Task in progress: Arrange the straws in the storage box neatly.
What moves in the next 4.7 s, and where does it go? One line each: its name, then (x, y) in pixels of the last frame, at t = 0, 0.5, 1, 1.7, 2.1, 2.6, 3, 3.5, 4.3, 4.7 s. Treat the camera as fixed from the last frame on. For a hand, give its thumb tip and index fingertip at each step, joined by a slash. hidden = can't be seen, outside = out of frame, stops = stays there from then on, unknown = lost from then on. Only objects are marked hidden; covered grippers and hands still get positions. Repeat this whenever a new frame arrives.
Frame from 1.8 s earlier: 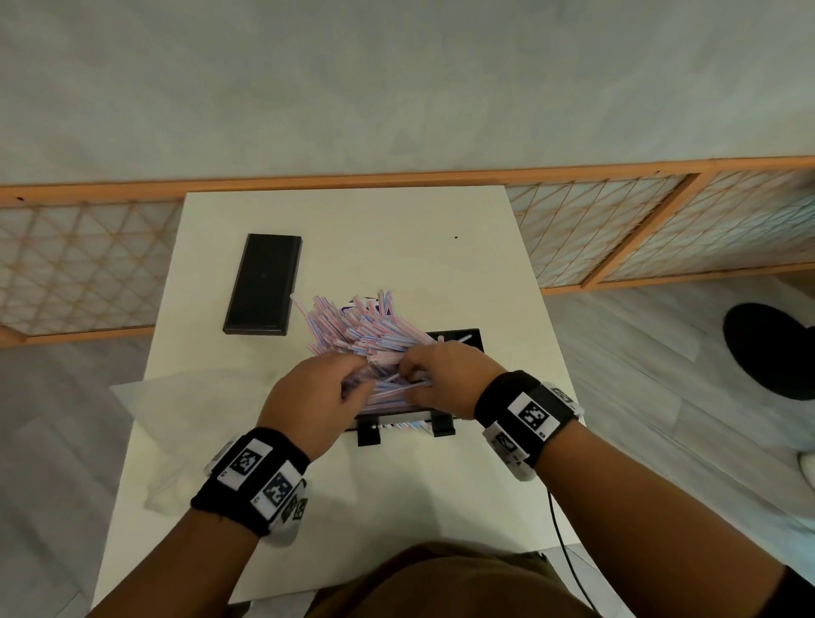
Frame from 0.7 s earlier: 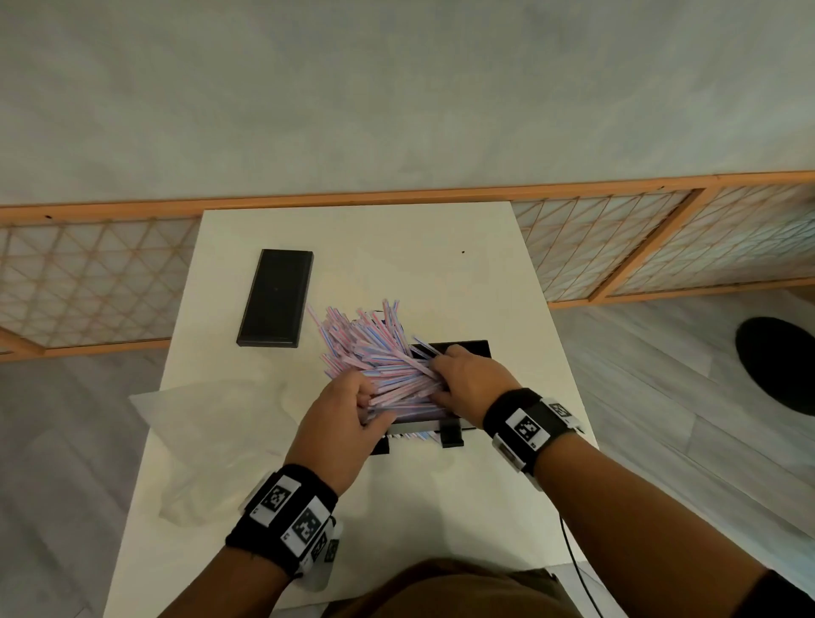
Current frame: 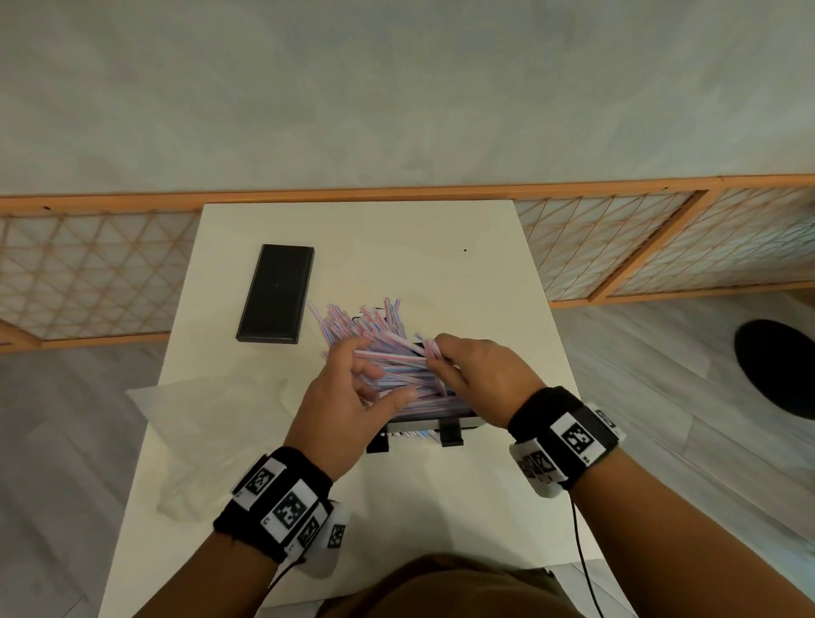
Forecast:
left hand: (410, 390)/(377, 346) (394, 370)/(379, 335) (352, 363)/(355, 364) (375, 409)/(378, 409) (378, 406)/(376, 408) (410, 416)/(361, 344) (374, 378)/(374, 381) (412, 409)/(398, 369) (372, 397)/(353, 365) (397, 406)/(357, 355)
right hand: (432, 362)/(446, 368) (402, 376)/(403, 366) (427, 374)/(430, 370) (425, 380)/(428, 359) (414, 372)/(421, 372) (419, 373)/(417, 362) (402, 400)/(407, 373) (416, 392)/(416, 378) (403, 397)/(397, 378) (406, 382)/(403, 373)

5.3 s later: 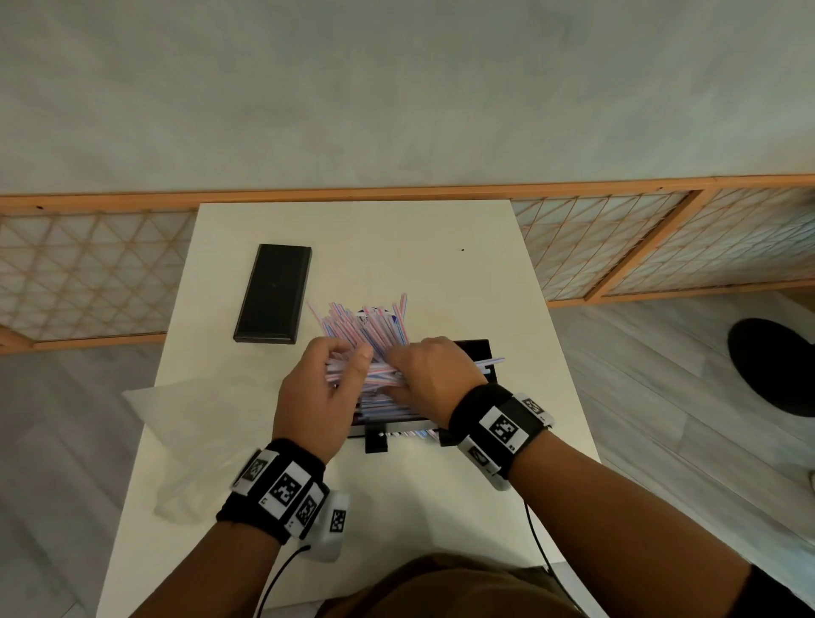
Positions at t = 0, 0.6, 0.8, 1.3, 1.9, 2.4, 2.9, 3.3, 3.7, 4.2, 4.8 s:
bunch of pink and blue striped straws: (374, 357) (379, 353) (375, 352) (373, 349) (393, 371) (386, 370) (385, 373) (381, 367) (378, 363) (381, 366) (377, 356)
left hand: (363, 348)/(353, 351) (381, 343)/(386, 345) (404, 375)/(397, 357) (388, 370)/(393, 363) (368, 371)/(364, 370) (376, 400)/(364, 382) (369, 408)/(353, 365) (415, 434)/(375, 378) (375, 403)/(349, 359) (355, 418)/(350, 388) (388, 401)/(386, 388)
right hand: (382, 388)/(398, 373) (384, 376)/(388, 359) (396, 375)/(392, 348) (379, 390)/(378, 334) (453, 345)/(435, 352) (454, 383)/(437, 362) (447, 398)/(440, 369) (416, 400)/(408, 388) (418, 405)/(420, 398) (430, 398)/(419, 361) (414, 391)/(409, 388)

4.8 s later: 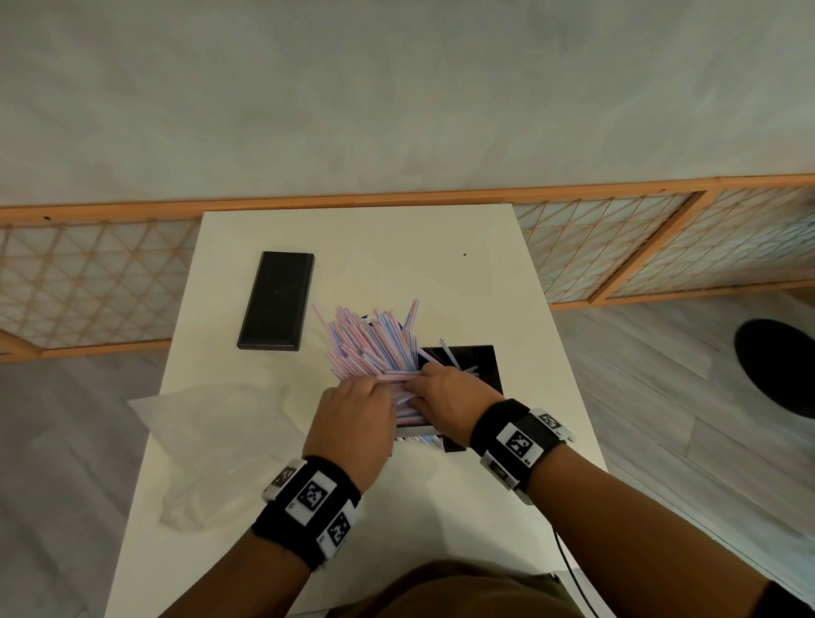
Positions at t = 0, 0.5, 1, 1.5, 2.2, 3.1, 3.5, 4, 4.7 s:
bunch of pink and blue striped straws: (379, 363) (385, 363) (386, 360) (393, 361) (405, 379) (406, 372) (407, 376) (390, 366) (390, 366)
left hand: (391, 408)/(389, 395) (421, 411)/(386, 399) (411, 422)/(382, 425) (402, 428)/(387, 426) (409, 417)/(398, 398) (422, 424)/(408, 406) (423, 423)/(407, 407) (399, 408)/(369, 362) (422, 419)/(407, 401)
right hand: (417, 398)/(412, 395) (418, 392)/(421, 396) (410, 403)/(420, 400) (429, 390)/(430, 390) (494, 392)/(503, 397) (446, 353)/(470, 322) (479, 321)/(476, 324) (400, 400)/(398, 367) (435, 399)/(432, 395)

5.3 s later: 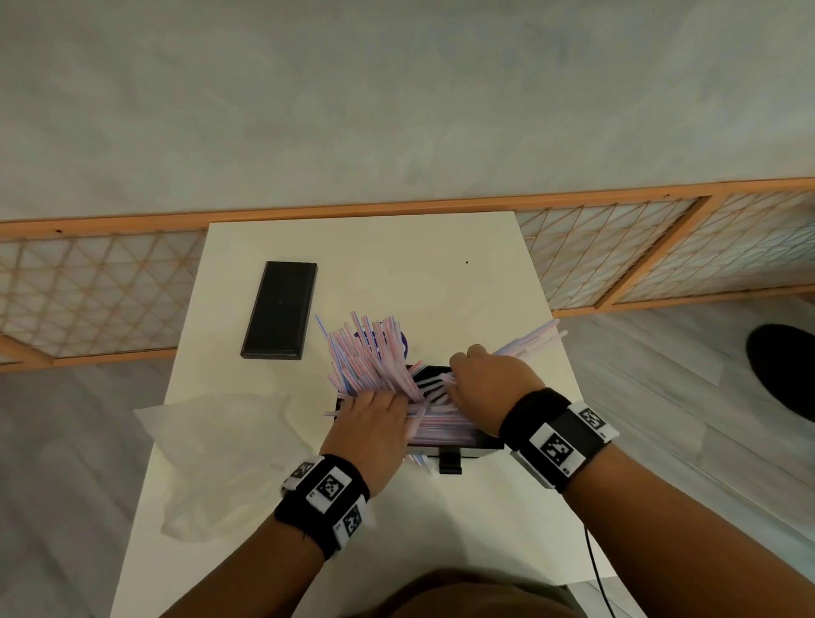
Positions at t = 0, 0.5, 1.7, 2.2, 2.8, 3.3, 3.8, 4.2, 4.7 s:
bunch of pink and blue striped straws: (395, 385) (391, 381) (390, 385) (391, 388) (401, 392) (403, 393) (388, 387) (386, 387) (409, 398)
left hand: (410, 420)/(405, 409) (413, 408)/(404, 386) (402, 388)/(403, 386) (384, 394)/(364, 388) (430, 440)/(394, 376) (395, 422)/(386, 389) (369, 426)/(341, 364) (352, 414)/(355, 396) (423, 417)/(425, 373)
right hand: (453, 381)/(463, 373) (433, 415)/(440, 410) (423, 403)/(406, 385) (445, 403)/(433, 401) (470, 396)/(453, 386) (482, 395)/(468, 393) (429, 406)/(416, 384) (439, 414)/(423, 406) (502, 420)/(493, 403)

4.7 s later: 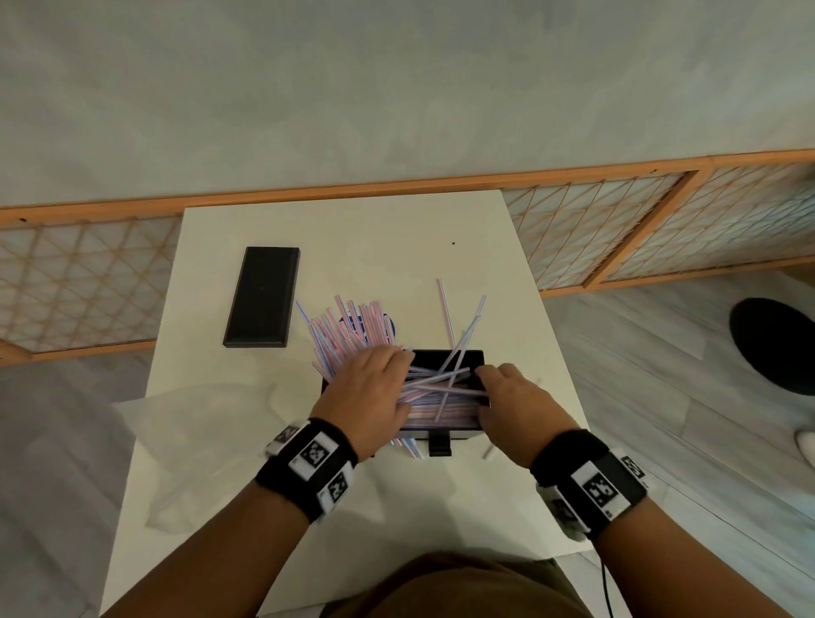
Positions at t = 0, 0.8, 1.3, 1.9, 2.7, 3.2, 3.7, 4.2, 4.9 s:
bunch of pink and blue striped straws: (395, 382) (392, 376) (389, 382) (382, 377) (372, 367) (375, 368) (399, 376) (397, 377) (388, 384)
left hand: (409, 401)/(411, 357) (419, 388)/(386, 390) (365, 353)/(368, 356) (373, 382)/(376, 387) (408, 407)/(396, 379) (400, 417)/(389, 376) (413, 408)/(412, 381) (415, 432)/(406, 417) (369, 479)/(369, 478)
right hand: (489, 401)/(480, 385) (464, 388)/(471, 386) (462, 375)/(464, 376) (423, 404)/(413, 382) (417, 420)/(415, 395) (422, 414)/(413, 390) (519, 375)/(509, 364) (508, 430)/(504, 428) (497, 396)/(501, 393)

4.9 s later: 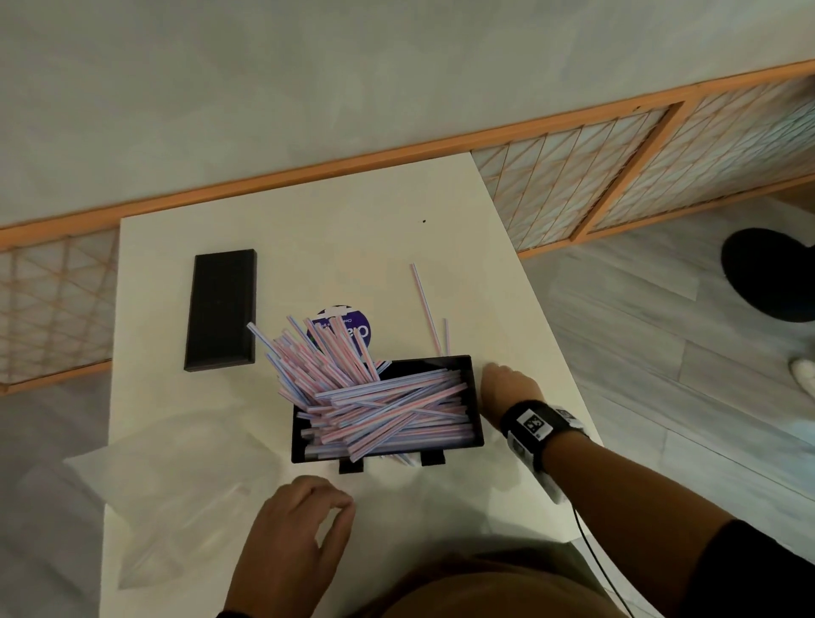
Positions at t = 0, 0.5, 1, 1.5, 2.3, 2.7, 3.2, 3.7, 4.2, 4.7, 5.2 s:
bunch of pink and blue striped straws: (369, 392) (369, 392) (369, 392) (350, 392) (338, 392) (354, 390) (356, 389) (348, 406) (352, 413) (355, 422) (350, 415)
black storage box: (387, 410) (387, 410) (387, 410) (387, 410) (387, 410) (387, 410) (390, 418) (388, 437) (388, 444) stops
single striped straw: (425, 308) (430, 328) (395, 283) hidden hidden hidden hidden hidden hidden hidden hidden
left hand: (350, 515)/(351, 510) (339, 539)/(337, 531) (321, 585)/(311, 582) (328, 568)/(324, 563) (278, 397)/(282, 373) (370, 455)/(354, 419) (374, 450)/(351, 416) (379, 470)/(349, 445) (365, 465)/(339, 435) (337, 474)/(301, 437) (350, 475)/(343, 448)
right hand: (486, 387)/(490, 382) (440, 337)/(447, 330) (456, 305)/(459, 300) (393, 415)/(369, 389) (366, 426)/(339, 411) (403, 433)/(385, 383) (409, 449)/(385, 401) (404, 469)/(362, 419) (390, 453)/(375, 414) (409, 438)/(389, 418) (389, 445)/(368, 421)

